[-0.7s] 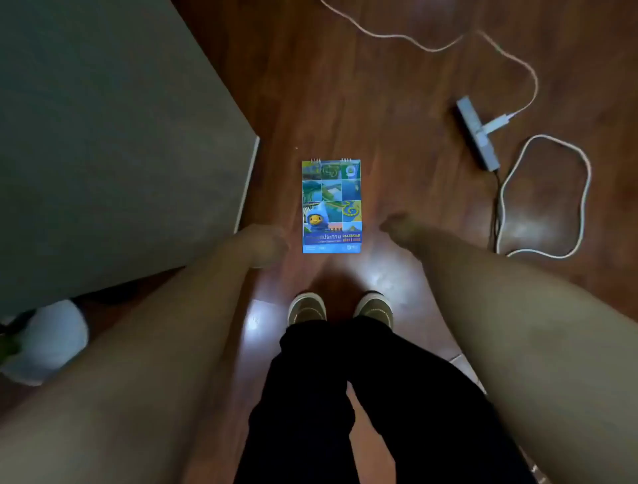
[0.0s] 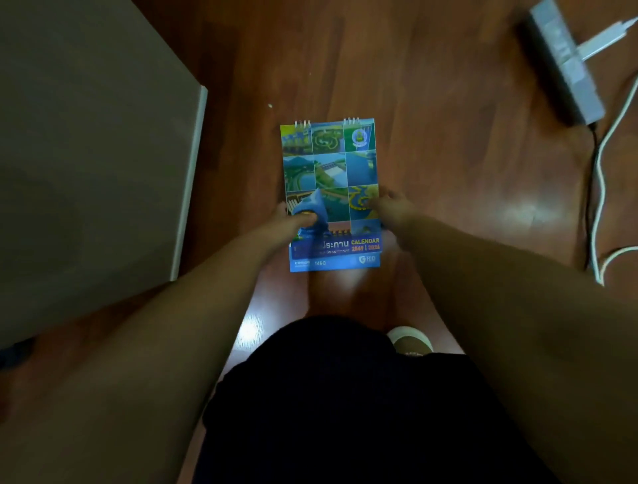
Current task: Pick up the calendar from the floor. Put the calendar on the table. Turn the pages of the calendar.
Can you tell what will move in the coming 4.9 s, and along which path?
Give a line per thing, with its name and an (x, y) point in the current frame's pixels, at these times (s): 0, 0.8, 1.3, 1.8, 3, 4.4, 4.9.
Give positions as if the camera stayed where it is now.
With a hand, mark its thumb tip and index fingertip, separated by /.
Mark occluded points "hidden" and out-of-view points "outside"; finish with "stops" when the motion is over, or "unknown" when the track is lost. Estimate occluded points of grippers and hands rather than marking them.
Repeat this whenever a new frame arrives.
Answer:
left hand: (314, 215)/(295, 205) (288, 226)/(244, 209) unknown
right hand: (366, 202)/(365, 195) (535, 130)/(558, 132) unknown

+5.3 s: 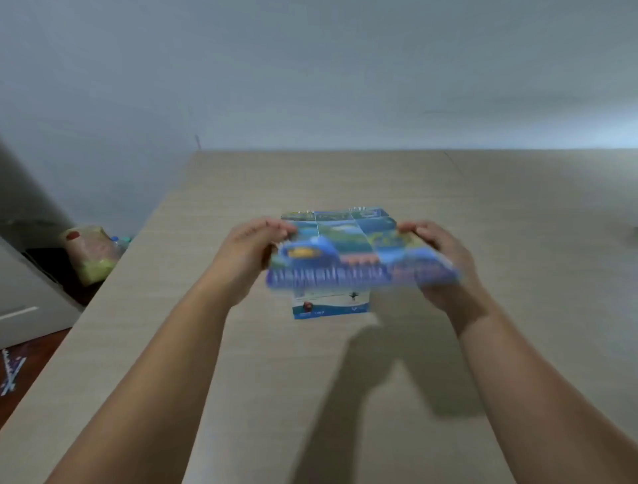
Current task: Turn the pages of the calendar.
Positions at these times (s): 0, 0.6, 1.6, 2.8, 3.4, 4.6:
blue spiral desk calendar: (344, 259) (337, 223) (349, 250) (349, 257) (338, 289) (335, 247)
left hand: (281, 236)/(293, 227) (309, 229)/(296, 220) (315, 235)/(305, 248) (304, 231)/(315, 241) (282, 232)/(305, 240) (298, 237)/(303, 235)
right hand: (409, 234)/(400, 224) (392, 113)/(394, 119) (385, 174)/(394, 180) (418, 153)/(418, 146) (399, 221)/(392, 222) (362, 210)/(366, 216)

